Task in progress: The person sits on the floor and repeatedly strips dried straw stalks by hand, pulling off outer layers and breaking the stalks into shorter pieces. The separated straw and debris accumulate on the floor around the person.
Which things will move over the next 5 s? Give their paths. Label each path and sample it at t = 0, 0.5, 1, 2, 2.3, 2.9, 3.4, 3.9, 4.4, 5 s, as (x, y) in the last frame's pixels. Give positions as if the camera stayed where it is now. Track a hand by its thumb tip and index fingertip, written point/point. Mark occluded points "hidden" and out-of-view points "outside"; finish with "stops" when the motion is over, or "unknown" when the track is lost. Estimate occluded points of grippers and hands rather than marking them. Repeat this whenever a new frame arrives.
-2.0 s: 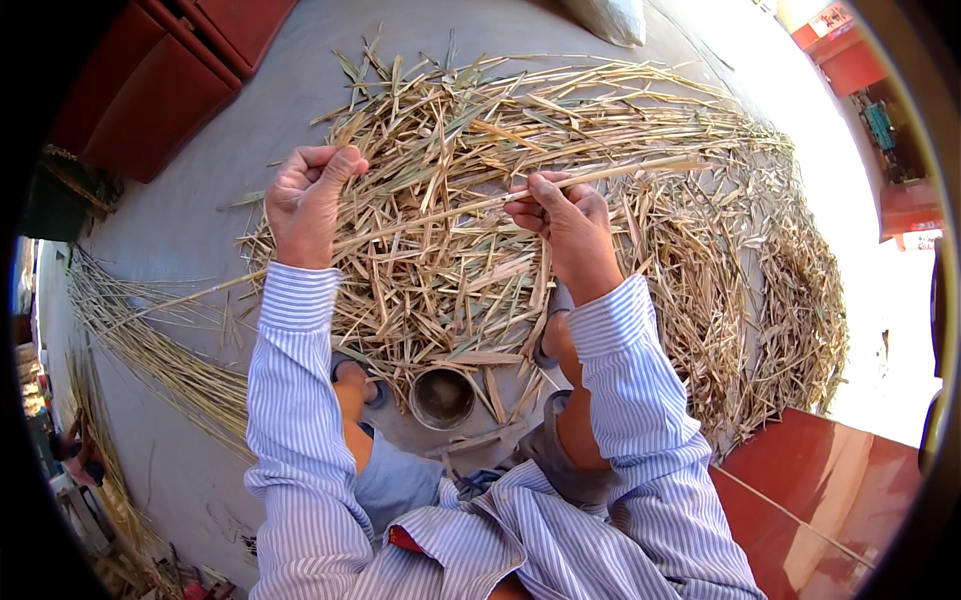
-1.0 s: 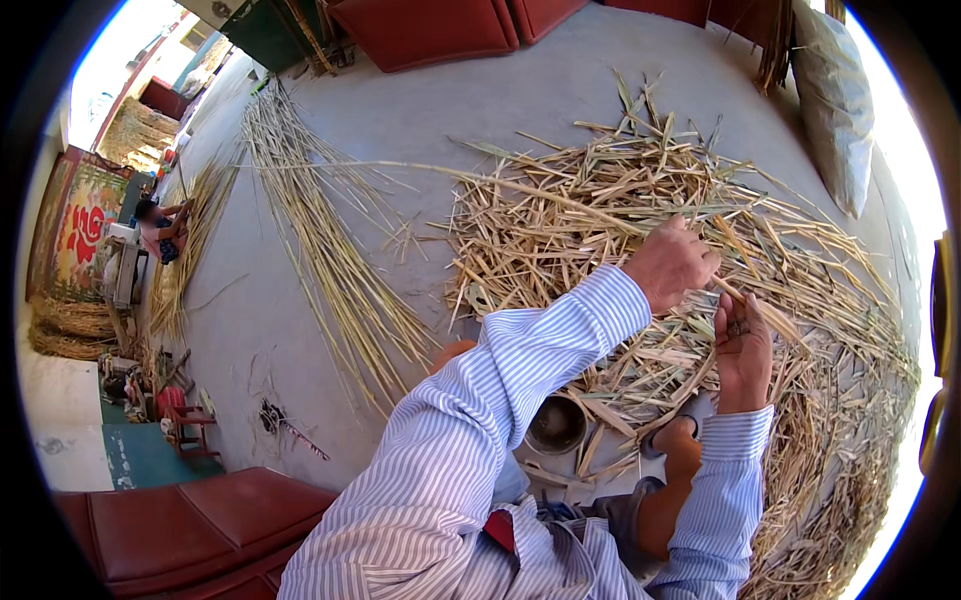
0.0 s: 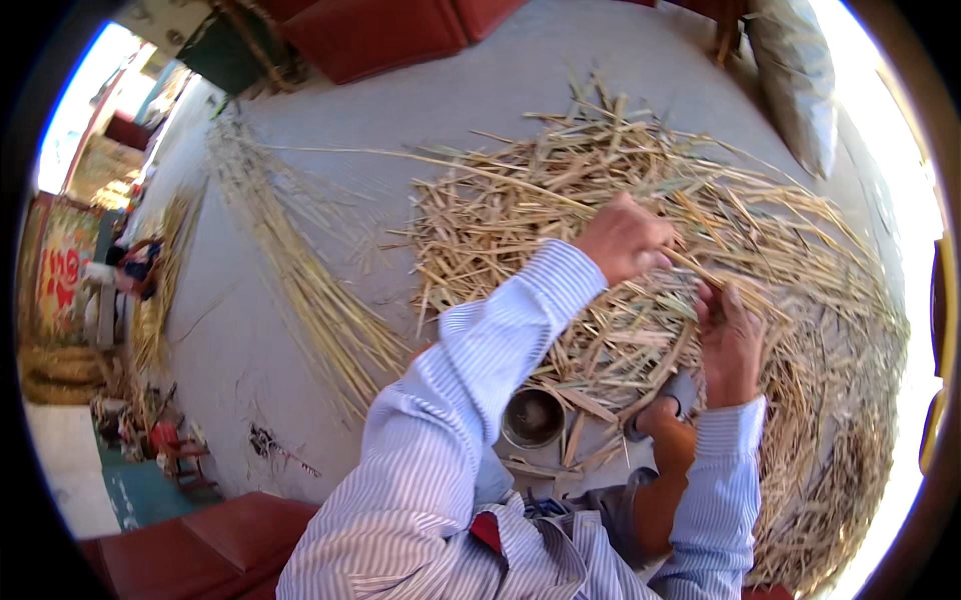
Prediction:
long dried straw stalk: (533, 189) (578, 209) (561, 207) (590, 210) (591, 198) (592, 237) (553, 221) (540, 210) (442, 218) (416, 224)
left hand: (668, 267)/(658, 252) (569, 125)/(567, 130) (607, 234)/(602, 222) (625, 227)/(617, 190) (626, 220)/(620, 209) (660, 219)/(649, 217) (598, 214)/(586, 196) (593, 225)/(584, 216) (535, 264)/(528, 258) (511, 280)/(503, 272)
right hand: (733, 287)/(719, 283) (714, 270)/(698, 267) (712, 272)/(698, 266) (715, 267)/(701, 261) (726, 268)/(713, 265) (711, 269)/(699, 283) (719, 270)/(706, 281) (781, 277)/(746, 269) (523, 425)/(530, 410) (531, 428)/(542, 414)

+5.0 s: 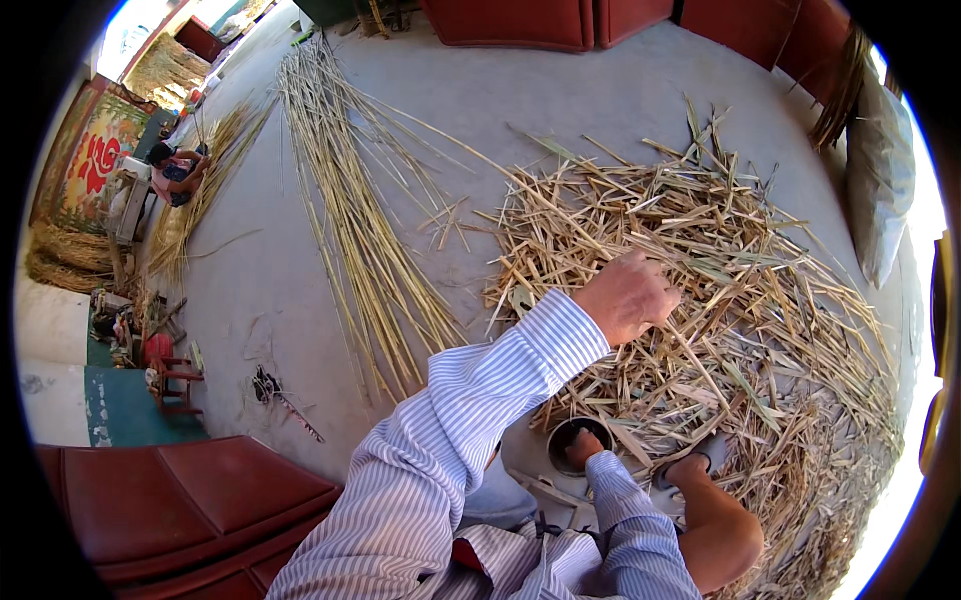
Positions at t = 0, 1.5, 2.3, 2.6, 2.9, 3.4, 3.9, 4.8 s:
long dried straw stalk: (571, 222) (576, 230) (578, 247) (496, 186) (469, 197) hidden hidden hidden
handful of dry straw scraps: hidden hidden hidden hidden hidden hidden (761, 360) (796, 519)
left hand: (652, 318)/(650, 308) (671, 311)/(663, 300) (662, 331)/(660, 316) (585, 269)/(586, 267) (537, 264)/(533, 263) (409, 317)/(412, 298) (633, 421)/(657, 403) (631, 425)/(650, 395)
right hand: (566, 449)/(579, 438) (730, 331)/(716, 326) (777, 406)/(795, 389) (865, 530)/(869, 523) (781, 588)/(780, 581) (766, 545)/(759, 544) (758, 371)/(765, 359) (768, 510)/(778, 509)

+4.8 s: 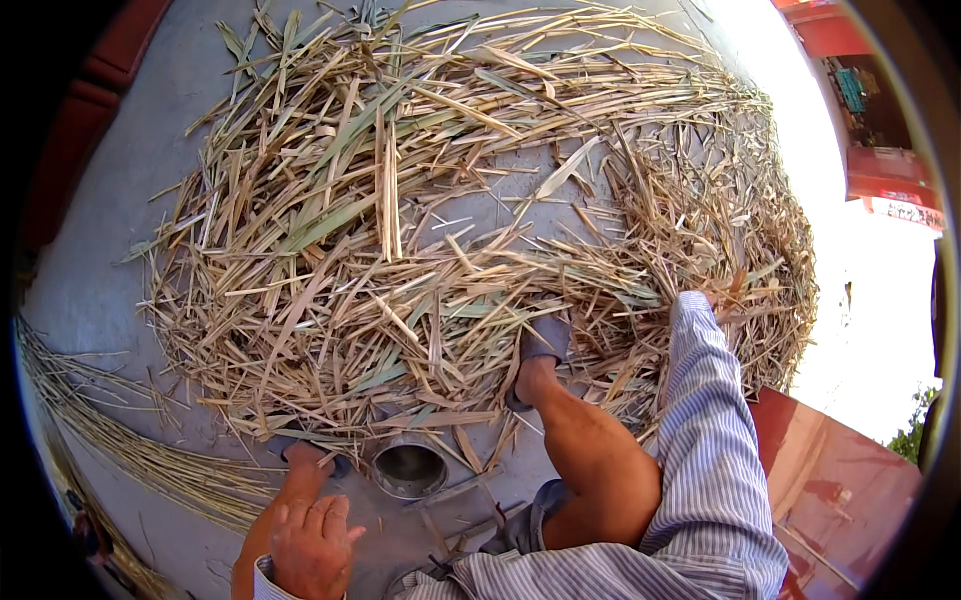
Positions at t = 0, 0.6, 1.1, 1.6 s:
few leafy unpeeled straw stalks: hidden (469, 162) (518, 172) (536, 194)
left hand: (363, 540)/(343, 504) (358, 531)/(345, 494) (369, 534)/(352, 497) (388, 531)/(373, 504)
right hand: (676, 312)/(688, 296) (462, 161)/(460, 166) (542, 133)/(534, 146) (561, 161)/(544, 171)

